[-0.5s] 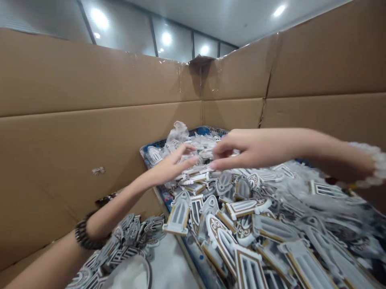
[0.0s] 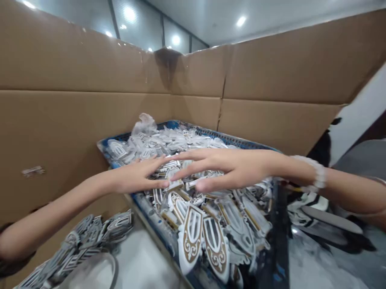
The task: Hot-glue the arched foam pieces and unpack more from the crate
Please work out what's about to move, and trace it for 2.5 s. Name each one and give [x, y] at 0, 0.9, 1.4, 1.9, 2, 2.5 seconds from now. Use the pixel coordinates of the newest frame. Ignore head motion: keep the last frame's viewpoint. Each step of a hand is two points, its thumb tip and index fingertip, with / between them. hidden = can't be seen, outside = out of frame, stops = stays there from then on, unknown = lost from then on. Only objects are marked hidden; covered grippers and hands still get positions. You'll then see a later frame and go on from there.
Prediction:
left hand: [170, 186]/[170, 157] [131, 150]/[135, 156] [128, 156]/[120, 174] [144, 179]/[146, 187] [145, 181]/[151, 189] [143, 186]/[148, 190]
right hand: [190, 204]/[169, 191] [187, 168]/[180, 156] [161, 176]/[152, 172] [156, 173]/[153, 179] [161, 172]/[157, 181] [167, 174]/[158, 186]

